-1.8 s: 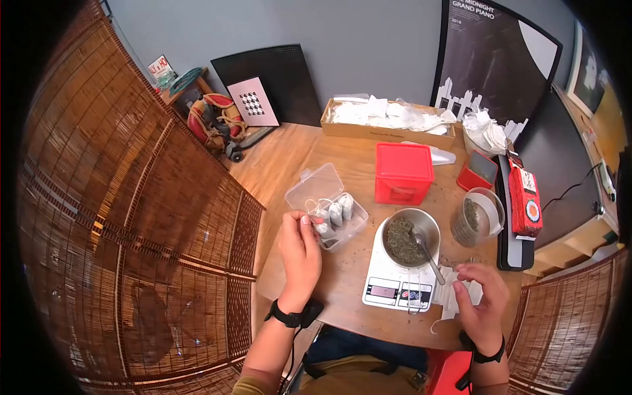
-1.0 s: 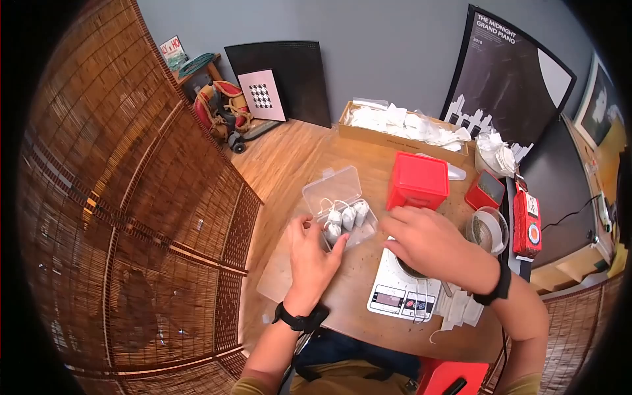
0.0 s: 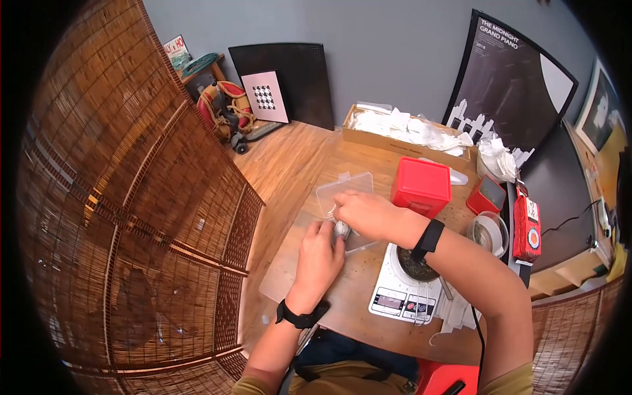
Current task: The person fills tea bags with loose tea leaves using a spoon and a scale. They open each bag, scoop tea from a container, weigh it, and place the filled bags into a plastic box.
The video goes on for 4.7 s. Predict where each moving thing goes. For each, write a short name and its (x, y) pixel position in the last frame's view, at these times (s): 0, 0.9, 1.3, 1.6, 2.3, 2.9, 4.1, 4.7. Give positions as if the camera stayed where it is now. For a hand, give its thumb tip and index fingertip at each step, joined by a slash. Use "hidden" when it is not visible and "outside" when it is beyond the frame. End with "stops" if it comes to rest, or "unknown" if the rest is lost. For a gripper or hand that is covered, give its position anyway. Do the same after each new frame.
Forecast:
clear plastic box with hinged lid: (346, 209) (357, 215) (357, 218) (353, 219) stops
metal spoon: (444, 284) (444, 284) (444, 284) (444, 284) (444, 284) (444, 284) (444, 284) (482, 241)
white drawstring tea bag: hidden hidden hidden (486, 309) (486, 322) (411, 355) (403, 310) (408, 258)
left hand: (339, 237)/(333, 228) (344, 238)/(337, 214) (345, 241)/(331, 221) (344, 239)/(323, 228) (380, 309)/(365, 299) (404, 360)/(402, 354) (394, 314)/(394, 309) (386, 256)/(388, 253)
right hand: (349, 221)/(345, 219) (352, 224)/(346, 216) (395, 225)/(392, 212) (497, 272)/(499, 265) (488, 319)/(492, 316) (408, 364)/(419, 359) (435, 321)/(446, 310) (454, 283)/(456, 270)

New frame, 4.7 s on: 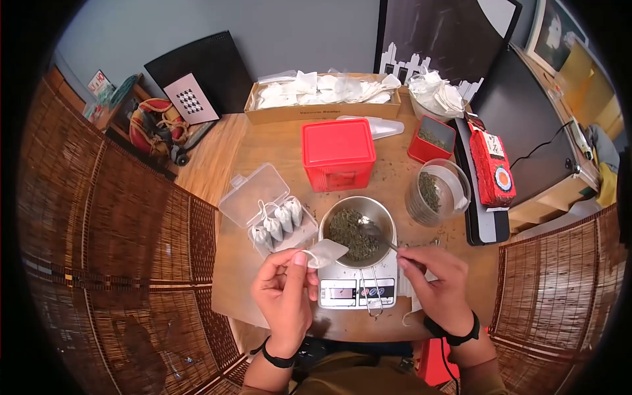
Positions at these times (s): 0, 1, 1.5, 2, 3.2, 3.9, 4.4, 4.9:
metal spoon: (387, 242) (387, 230) (395, 225) (402, 222) (388, 243) (399, 236) (397, 230) (404, 220)
white drawstring tea bag: (325, 253) (338, 250) (345, 247) (352, 247) (346, 247) (339, 251) (343, 247) (347, 240)
left hand: (298, 256)/(301, 251) (333, 246)/(329, 237) (339, 239)/(340, 233) (349, 228)/(350, 226) (338, 232)/(342, 229) (332, 243)/(335, 234) (336, 241)/(335, 234) (343, 231)/(342, 219)
right hand: (402, 265)/(400, 250) (416, 225)/(408, 221) (436, 215)/(427, 215) (449, 206)/(439, 206) (430, 246)/(423, 240) (415, 238)/(415, 235) (427, 219)/(418, 219) (452, 207)/(440, 207)

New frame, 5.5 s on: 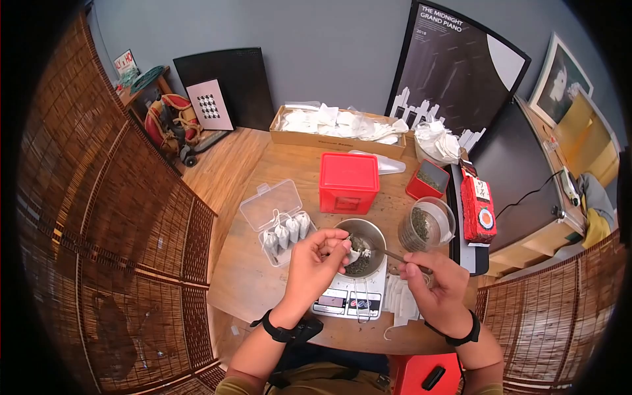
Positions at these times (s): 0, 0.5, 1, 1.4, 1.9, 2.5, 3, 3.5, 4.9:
metal spoon: (388, 254) (383, 247) (388, 247) (394, 240) (390, 251) (378, 256) (391, 245) (381, 249) (389, 254)
left hand: (348, 243)/(348, 236) (336, 242)/(335, 231) (338, 244)/(336, 234) (343, 244)/(344, 239) (343, 245)/(344, 239) (335, 243)/(335, 235) (333, 246)/(332, 236) (335, 249)/(335, 239) (346, 251)/(344, 241)
right hand: (409, 265)/(409, 256) (401, 250)/(395, 244) (418, 243)/(410, 243) (433, 235)/(423, 235) (409, 264)/(409, 255) (396, 264)/(391, 260) (406, 255)/(405, 248) (400, 248)/(393, 247) (412, 267)/(412, 259)

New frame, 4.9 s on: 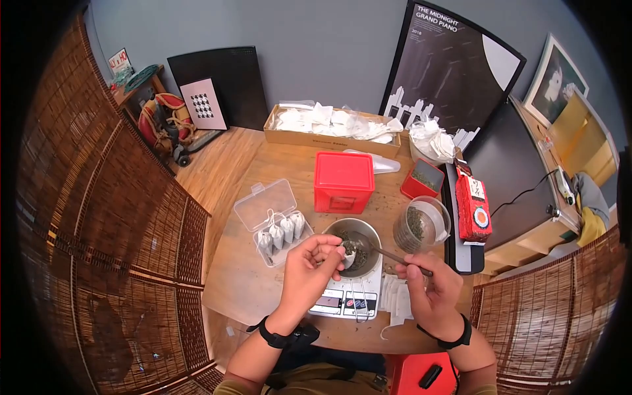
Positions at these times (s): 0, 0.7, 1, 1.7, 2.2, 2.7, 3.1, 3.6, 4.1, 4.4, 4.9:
metal spoon: (385, 254) (386, 246) (382, 256) (392, 246) (387, 252) (375, 264) (383, 249) (381, 251) (389, 246) (386, 251) (395, 248)
right hand: (409, 266)/(409, 258) (404, 256)/(404, 249) (394, 262)/(396, 259) (428, 241)/(419, 243) (416, 257)/(411, 253) (402, 278)/(402, 269) (400, 258)/(398, 252) (405, 249)/(398, 249) (423, 247)/(414, 245) (417, 257)/(409, 252) (428, 259)/(420, 252)

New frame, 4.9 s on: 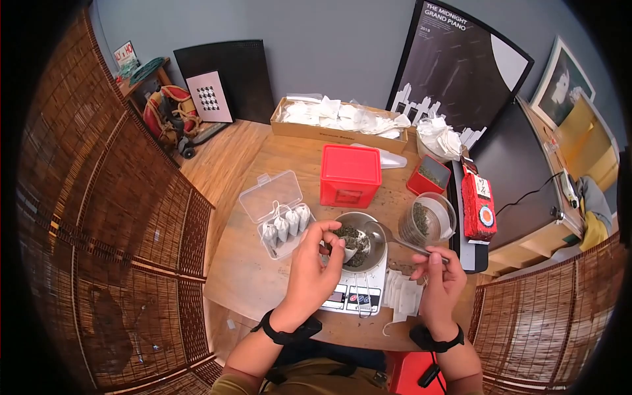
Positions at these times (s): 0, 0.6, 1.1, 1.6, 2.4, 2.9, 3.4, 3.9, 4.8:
metal spoon: (401, 243) (394, 253) (391, 257) (380, 266) (353, 263) stops
white drawstring tea bag: (350, 250) (353, 248) (350, 250) (348, 251) (350, 252) (355, 260) (352, 262) (296, 238) (299, 236)
right hand: (434, 255)/(426, 248) (417, 267)/(414, 258) (410, 274)/(410, 264) (383, 279)/(386, 263) (365, 261)/(364, 254) (371, 265)/(371, 258) (360, 274)/(364, 251) (317, 231)/(320, 225) (310, 227)/(310, 225)

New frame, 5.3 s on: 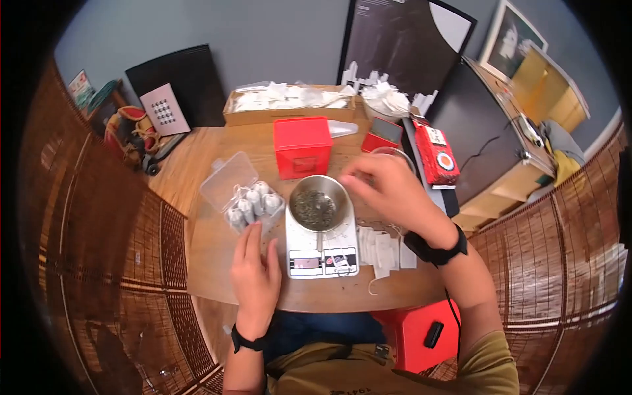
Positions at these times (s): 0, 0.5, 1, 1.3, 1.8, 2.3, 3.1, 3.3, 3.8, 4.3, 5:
white drawstring tea bag: (408, 253) (413, 253) (377, 304) (349, 286) (279, 212) (281, 207) (321, 214) (324, 213) (333, 213) (335, 208) (290, 202)
left hand: (272, 244)/(261, 225) (367, 288)/(367, 271) (367, 304)/(369, 291) (333, 284)/(335, 278) (264, 222)/(263, 212) (288, 230)/(274, 215) (317, 247)/(320, 232) (313, 247)/(314, 234) (317, 246)/(320, 233) (330, 240)/(334, 227) (276, 221)/(270, 212)
right hand: (346, 181)/(349, 175) (415, 258)/(420, 254) (376, 309)/(388, 294) (354, 295)/(363, 278) (336, 247)/(327, 222) (330, 272)/(316, 238) (330, 248)/(334, 232) (333, 249)/(337, 232) (342, 245)/(342, 227) (355, 242)/(356, 227) (348, 247)/(338, 227)

